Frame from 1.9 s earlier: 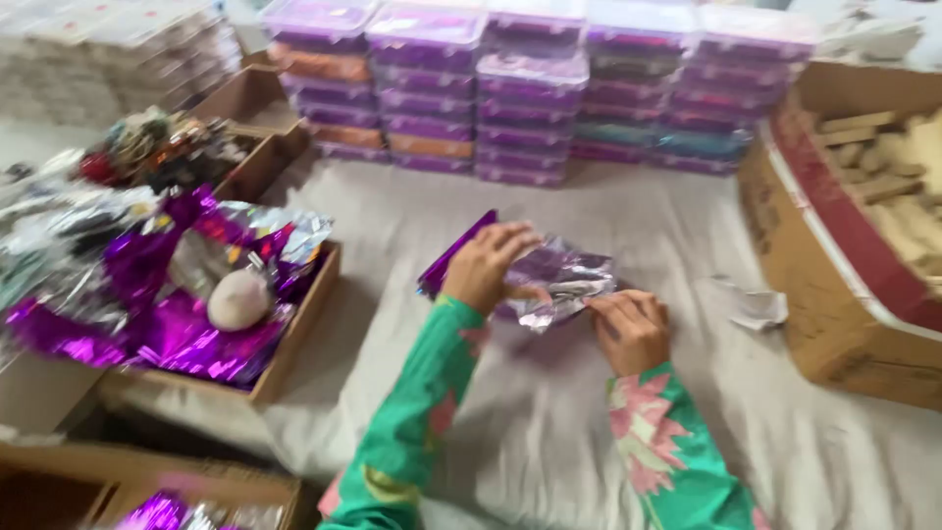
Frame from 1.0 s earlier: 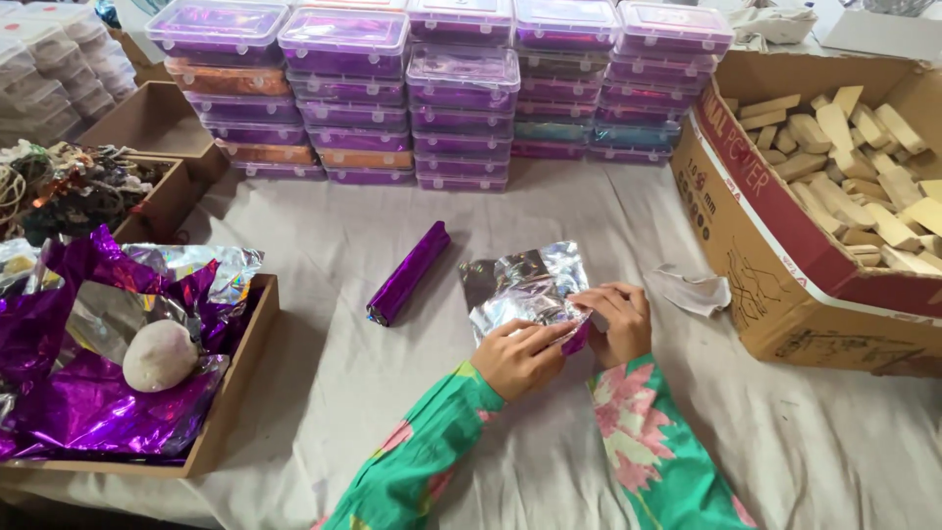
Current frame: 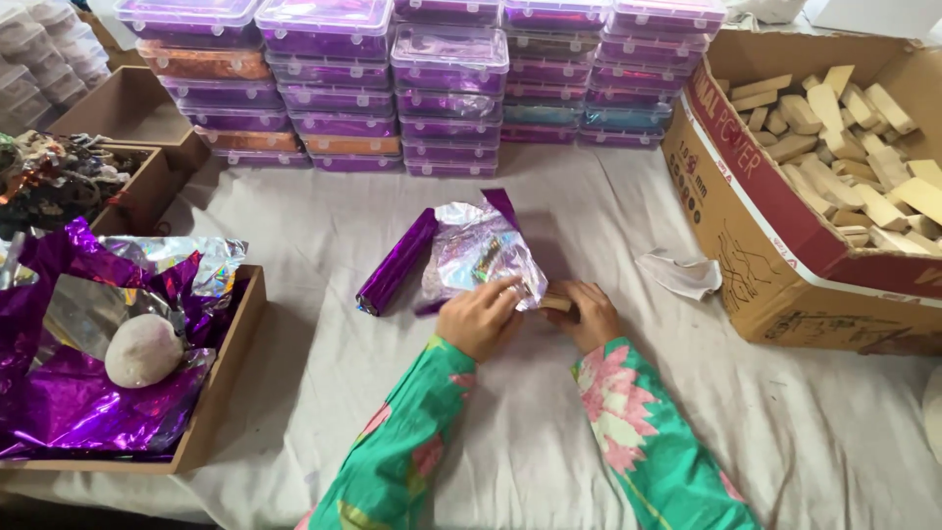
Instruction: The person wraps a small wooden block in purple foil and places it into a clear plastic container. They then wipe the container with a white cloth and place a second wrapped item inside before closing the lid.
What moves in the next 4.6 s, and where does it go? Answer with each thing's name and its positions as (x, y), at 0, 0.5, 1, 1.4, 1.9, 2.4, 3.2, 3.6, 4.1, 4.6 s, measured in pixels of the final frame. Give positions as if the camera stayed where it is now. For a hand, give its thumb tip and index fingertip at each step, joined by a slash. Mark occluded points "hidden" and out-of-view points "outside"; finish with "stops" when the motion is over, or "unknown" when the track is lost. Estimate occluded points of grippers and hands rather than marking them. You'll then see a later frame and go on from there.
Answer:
purple and silver foil wrapper: (478, 253) (501, 265) (506, 265) (514, 264) (534, 261) (527, 256) (528, 265) (522, 267) (525, 277) (528, 281)
small wooden block: (551, 302) (598, 256) (537, 293) (538, 298) (534, 310) (538, 312) (542, 309) (536, 310) hidden hidden
left hand: (519, 310)/(512, 293) (536, 331)/(533, 319) (526, 329)/(528, 315) (489, 329)/(482, 264) (514, 327)/(509, 287) (518, 330)/(511, 288) (537, 347)/(533, 299) (522, 332)/(526, 303) (516, 319)/(512, 300) (527, 330)/(517, 297)
right hand: (548, 313)/(554, 282) (597, 273)/(615, 249) (546, 307)/(550, 280) (546, 315)/(551, 284) (544, 327)/(546, 292) (555, 330)/(555, 295) (554, 324)/(555, 292) (550, 342)/(552, 293) (554, 321)/(554, 299) (555, 315)/(558, 296)

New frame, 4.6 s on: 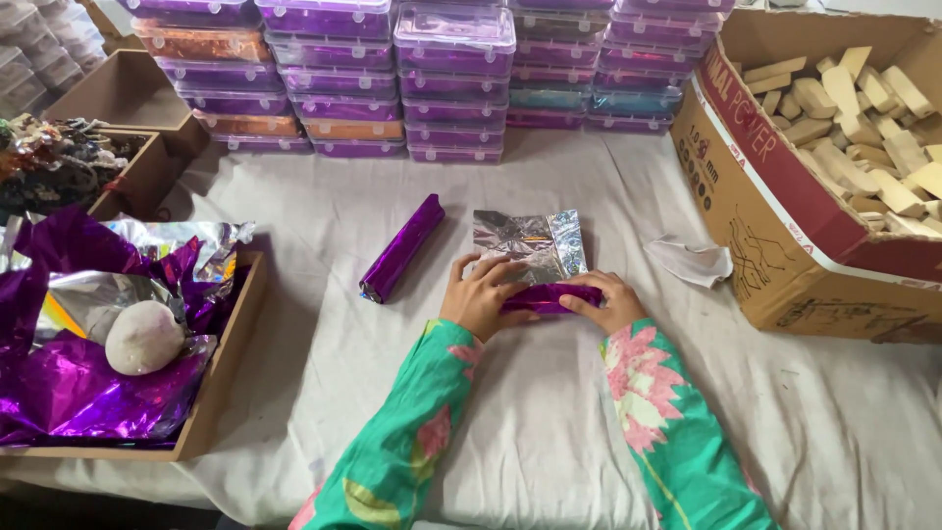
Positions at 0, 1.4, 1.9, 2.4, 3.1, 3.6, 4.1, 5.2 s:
purple and silver foil wrapper: (536, 268) (537, 271) (533, 269) (537, 276) (535, 284) (532, 289) stops
left hand: (535, 317)/(525, 284) (530, 316)/(520, 287) (528, 310)/(513, 285) (529, 311)/(523, 281) (525, 297)/(502, 268) (523, 304)/(506, 284) (518, 329)/(516, 286) (520, 324)/(509, 269)
right hand: (562, 303)/(565, 284) (566, 286)/(580, 267) (551, 308)/(556, 279) (553, 307)/(560, 275) (551, 301)/(556, 284) (551, 302)/(557, 290) (547, 299)/(554, 268) (541, 317)/(551, 276)

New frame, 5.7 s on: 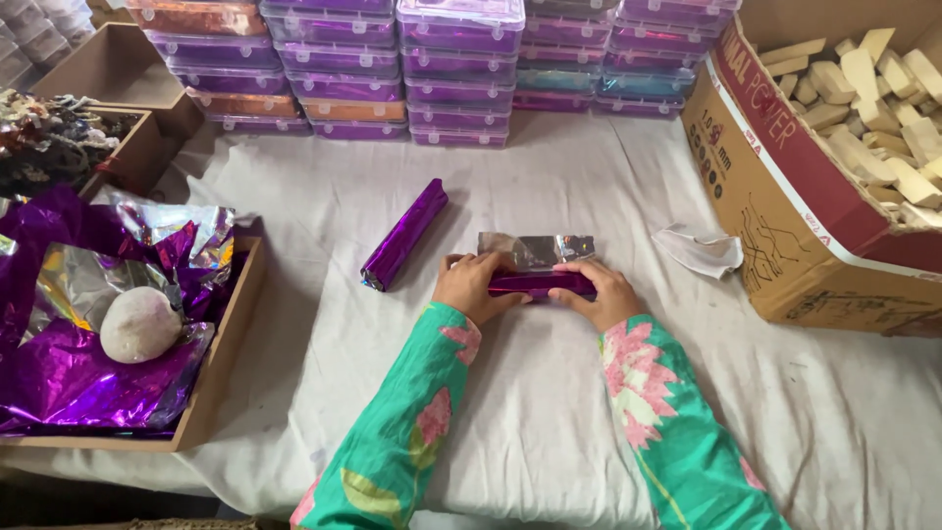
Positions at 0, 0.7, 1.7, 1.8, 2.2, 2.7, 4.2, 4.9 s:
purple and silver foil wrapper: (537, 277) (541, 281) (540, 286) (539, 285) (533, 285) (540, 282) (535, 251) (539, 266)
left hand: (527, 302)/(508, 271) (530, 296)/(505, 275) (525, 282)/(496, 246) (525, 283)/(495, 244) (520, 280)/(494, 238) (526, 278)/(503, 238) (527, 274)/(517, 233) (525, 288)/(530, 248)
right hand: (552, 295)/(560, 269) (554, 287)/(570, 261) (563, 277)/(569, 270) (566, 275)/(569, 269) (569, 275)/(562, 258) (573, 274)/(592, 237) (614, 248)/(629, 228) (610, 254)/(620, 235)

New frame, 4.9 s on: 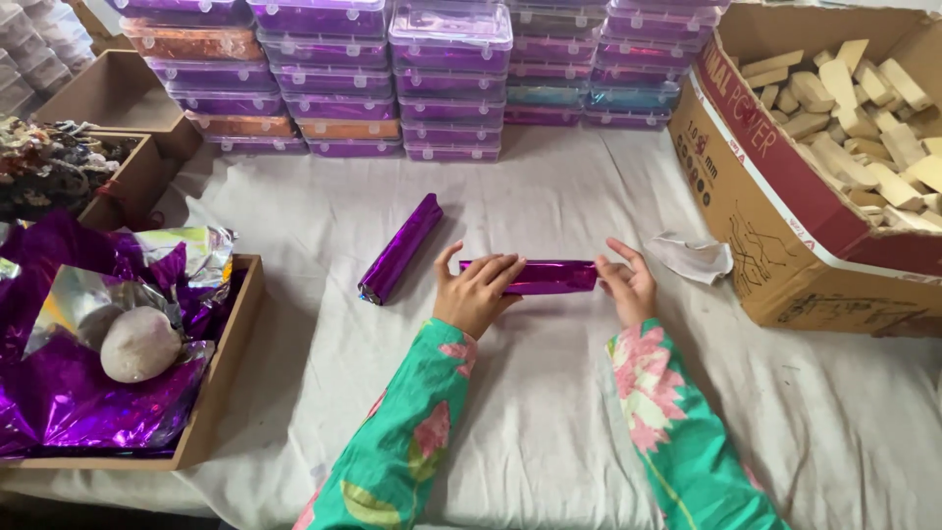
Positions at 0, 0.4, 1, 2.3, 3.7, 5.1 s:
purple and silver foil wrapper: (533, 275) (499, 259) (448, 251) (431, 249) (442, 239) (427, 256)
small white cloth: (692, 258) (692, 258) (692, 258) (692, 258) (681, 251) (557, 295)
left hand: (520, 297)/(523, 257) (499, 282)/(485, 251) (456, 267)/(426, 267) (446, 261)/(408, 226) (458, 240)/(432, 204) (531, 282)/(521, 246)
right hand: (603, 261)/(612, 242) (614, 258)/(623, 239) (602, 262)/(609, 242) (597, 266)/(602, 247) (652, 256)/(654, 248) (584, 282)/(580, 247)

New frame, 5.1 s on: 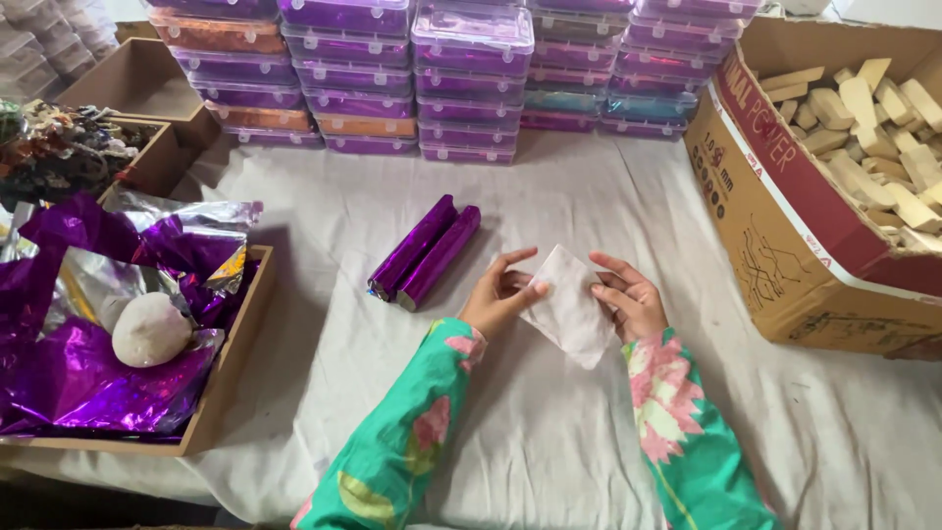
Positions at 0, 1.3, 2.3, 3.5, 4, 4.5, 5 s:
small white cloth: (568, 303) (570, 305) (584, 292) (573, 310) (574, 309) (694, 269) (651, 263)
clear hinged plastic container: hidden outside outside outside outside (563, 329) (596, 302)
left hand: (543, 288)/(535, 253) (550, 484)/(546, 392) outside outside outside (519, 405)/(518, 336) (586, 354)/(600, 310)
right hand: (596, 291)/(593, 256) (581, 296)/(582, 278) (592, 284)/(591, 276) (584, 299)/(585, 287) (587, 296)/(583, 287) (678, 260)/(687, 245) (646, 272)/(655, 251)

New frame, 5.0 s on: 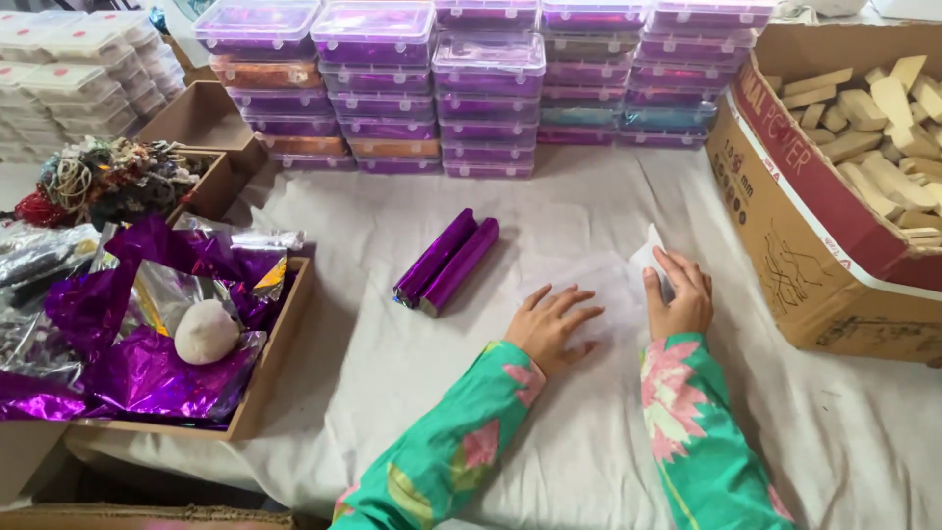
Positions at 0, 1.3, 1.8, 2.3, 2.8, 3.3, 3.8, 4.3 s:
small white cloth: (648, 262) (621, 255) (621, 255) (582, 277) (564, 300) (566, 321) (590, 303) (587, 301)
clear hinged plastic container: (589, 299) (637, 264) (597, 265) (572, 295) stops
left hand: (589, 353)/(601, 309) (523, 266)/(501, 255) (553, 295)/(500, 268) (519, 295)/(526, 267) (529, 287)/(528, 274) stops
right hand: (647, 271)/(656, 251) (713, 265)/(675, 228) (648, 276)/(638, 259) (648, 263)/(616, 255) (571, 311)/(581, 286) (554, 353)/(547, 321) (600, 276)/(615, 255) (576, 335)/(583, 294)

